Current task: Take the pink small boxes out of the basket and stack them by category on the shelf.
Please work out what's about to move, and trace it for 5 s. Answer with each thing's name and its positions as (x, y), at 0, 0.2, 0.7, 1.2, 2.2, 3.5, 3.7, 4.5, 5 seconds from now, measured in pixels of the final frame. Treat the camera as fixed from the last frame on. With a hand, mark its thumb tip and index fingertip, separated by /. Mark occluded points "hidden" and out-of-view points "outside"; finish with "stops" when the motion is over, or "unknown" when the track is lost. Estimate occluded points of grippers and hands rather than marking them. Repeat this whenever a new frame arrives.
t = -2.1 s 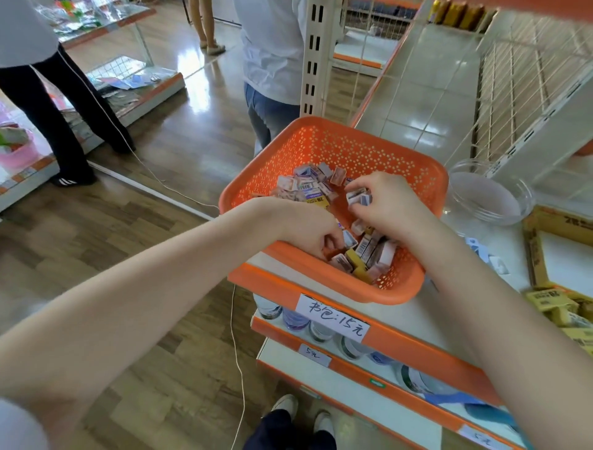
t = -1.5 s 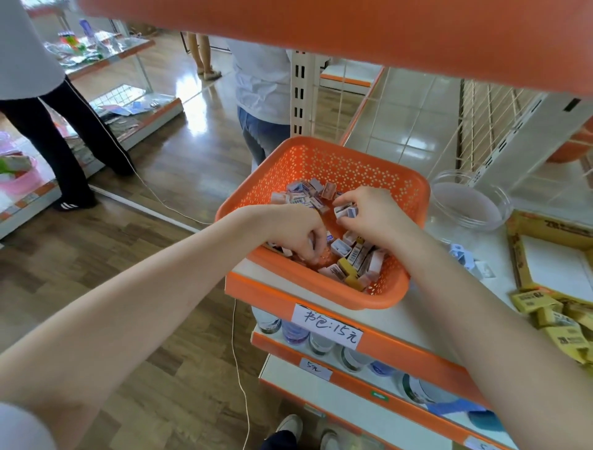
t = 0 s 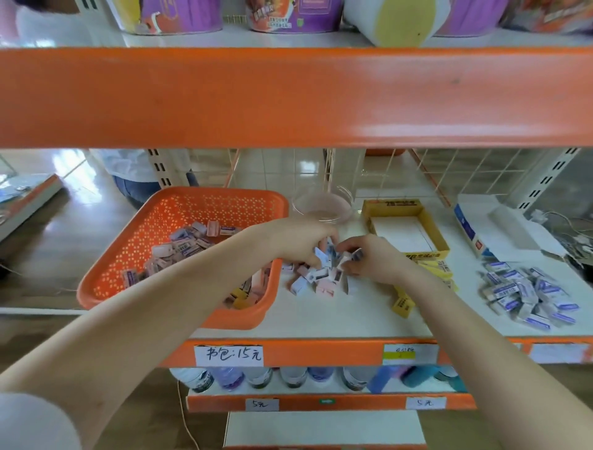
white eraser box with purple stripe: hidden hidden hidden (213, 273) (197, 267) (521, 305) (523, 319) hidden hidden
white eraser box with purple stripe: hidden hidden hidden hidden (214, 253) (565, 321) (558, 327) hidden hidden
left hand: (319, 263)/(336, 242) (321, 272)/(337, 237) (278, 216)/(284, 189) (204, 262)/(208, 241) (191, 272)/(195, 260) (520, 304)/(529, 297) (517, 310)/(528, 308) (362, 216)/(367, 212) (161, 242)/(174, 230)
right hand: (344, 264)/(334, 250) (339, 264)/(329, 236) (344, 249)/(314, 225) (245, 226)/(227, 220) (218, 256)/(223, 251) (571, 332)/(562, 317) (578, 337)/(565, 318) (390, 227)/(383, 224) (224, 218)/(211, 217)

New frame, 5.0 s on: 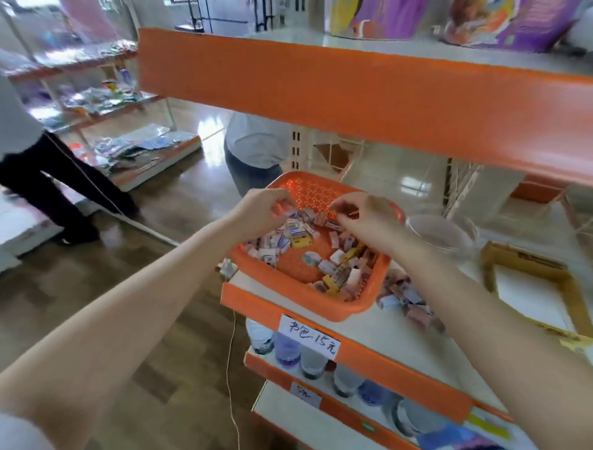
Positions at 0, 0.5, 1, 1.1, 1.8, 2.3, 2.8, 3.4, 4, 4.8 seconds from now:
small yellow eraser box: hidden hidden (357, 254) (359, 253) (345, 240) (432, 212) (544, 333) hidden hidden hidden
small yellow eraser box: hidden hidden (368, 240) (366, 241) (365, 227) (453, 228) (570, 359) hidden hidden hidden
pile of yellow eraser boxes: (540, 375) (540, 375) (540, 375) (540, 375) (540, 375) (540, 375) (540, 375) (559, 376) (555, 380) (559, 380)
left hand: (282, 216)/(294, 209) (303, 230)/(311, 221) (349, 255)/(352, 233) (352, 258)/(351, 238) (337, 237)/(336, 241) (425, 215)/(422, 212) (534, 328)/(540, 327) (544, 359)/(547, 326) (541, 390)/(548, 330) (526, 373)/(539, 339)
right hand: (340, 212)/(329, 208) (348, 217)/(337, 211) (381, 240)/(379, 242) (380, 238)/(379, 239) (373, 225)/(365, 213) (459, 231)/(455, 215) (588, 363)/(571, 344) (567, 379)/(569, 343) outside/(566, 352) outside/(580, 365)

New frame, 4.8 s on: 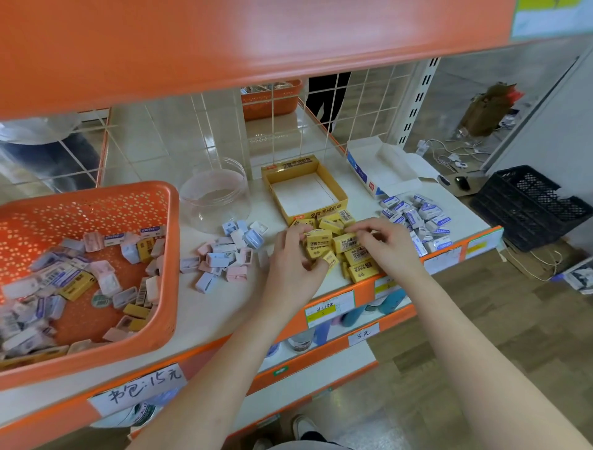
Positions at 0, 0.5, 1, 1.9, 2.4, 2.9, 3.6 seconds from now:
pile of yellow eraser boxes: (338, 247) (335, 247) (335, 248) (326, 232) stops
small pink eraser box: hidden hidden hidden hidden hidden (110, 272) (106, 242)
left hand: (323, 256)/(316, 227) (326, 264)/(324, 230) (307, 250)/(306, 226) (204, 217)/(204, 192) (28, 298)/(32, 277) (68, 298)/(76, 269) (116, 307)/(107, 294)
right hand: (357, 230)/(344, 226) (346, 227)/(346, 217) (368, 216)/(358, 217) (230, 177)/(223, 191) (74, 247)/(67, 246) (129, 277)/(97, 274) (103, 249)/(86, 250)

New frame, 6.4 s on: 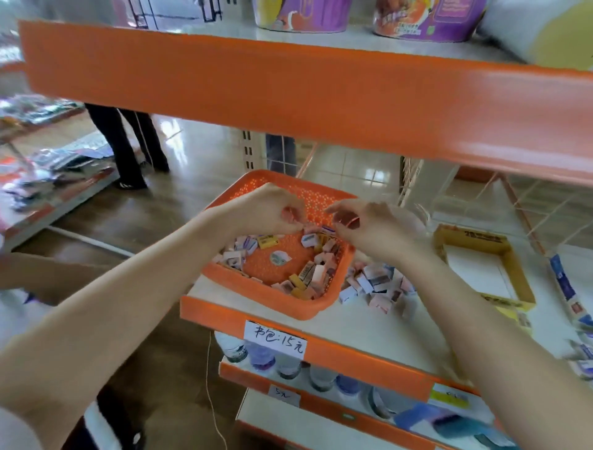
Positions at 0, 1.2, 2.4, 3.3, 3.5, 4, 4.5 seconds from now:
white eraser box with purple stripe: hidden hidden (250, 242) (274, 231) (317, 215) (482, 252) outside
white eraser box with purple stripe: hidden hidden (273, 238) (296, 217) (350, 216) (532, 277) outside
left hand: (301, 234)/(303, 232) (244, 247)/(254, 217) (248, 252)/(255, 227) (267, 238)/(268, 228) (317, 221)/(312, 214) (472, 253)/(479, 248) outside
right hand: (333, 224)/(324, 210) (262, 244)/(249, 225) (277, 242)/(269, 241) (295, 217)/(285, 209) (342, 211)/(336, 205) (531, 272)/(529, 266) outside

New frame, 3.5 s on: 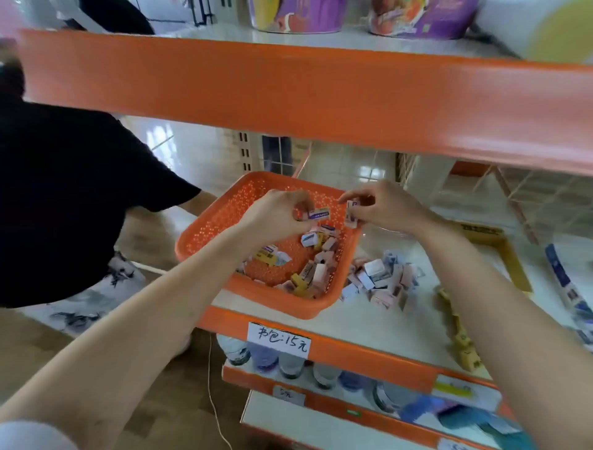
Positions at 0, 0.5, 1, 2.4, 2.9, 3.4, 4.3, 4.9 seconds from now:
white eraser box with purple stripe: (319, 214) (483, 245) outside hidden hidden hidden hidden hidden
white eraser box with purple stripe: (351, 213) (533, 268) outside hidden hidden hidden hidden hidden
white eraser box with purple stripe: hidden hidden hidden hidden hidden hidden (265, 221) (324, 223)
white eraser box with purple stripe: hidden hidden hidden hidden hidden hidden (249, 235) (290, 225)
left hand: (319, 219)/(313, 213) (473, 246)/(479, 241) outside (279, 215)/(281, 207) (201, 238)/(210, 226) (212, 241)/(224, 227) (231, 231)/(250, 225) (284, 249)/(302, 241)
right hand: (343, 209)/(337, 203) (532, 263)/(529, 257) outside (332, 216)/(320, 207) (251, 247)/(233, 231) (253, 247)/(250, 239) (273, 217)/(270, 218) (335, 221)/(329, 220)

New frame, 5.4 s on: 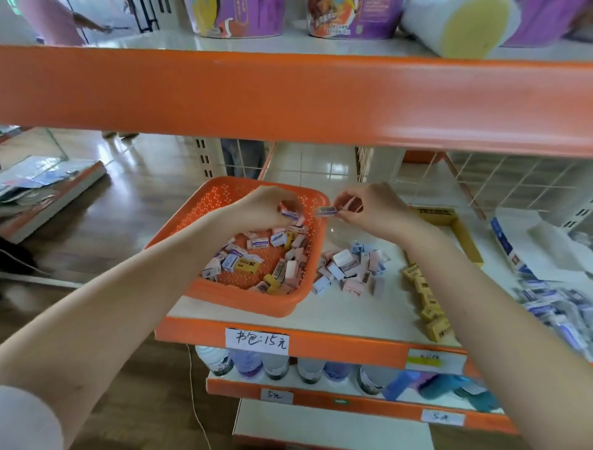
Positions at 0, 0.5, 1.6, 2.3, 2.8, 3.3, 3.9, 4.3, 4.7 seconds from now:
white eraser box with purple stripe: (326, 212) (518, 248) hidden hidden hidden hidden hidden hidden hidden
white eraser box with purple stripe: (290, 214) (465, 230) hidden hidden hidden hidden hidden hidden hidden
white eraser box with purple stripe: hidden hidden hidden hidden hidden (220, 265) (221, 250) (223, 254) (252, 228)
white eraser box with purple stripe: hidden hidden hidden hidden hidden (235, 257) (242, 250) (242, 239) (295, 205)
left hand: (293, 219)/(304, 212) (468, 239)/(474, 229) (499, 244)/(518, 245) (257, 203)/(268, 191) unknown
right hand: (335, 214)/(333, 208) (535, 256)/(535, 251) (589, 271)/(570, 261) (312, 202)/(302, 198) (247, 236)/(237, 235) (235, 267)/(226, 248) (243, 258)/(248, 250) (235, 241)/(246, 233) (289, 208)/(296, 203)

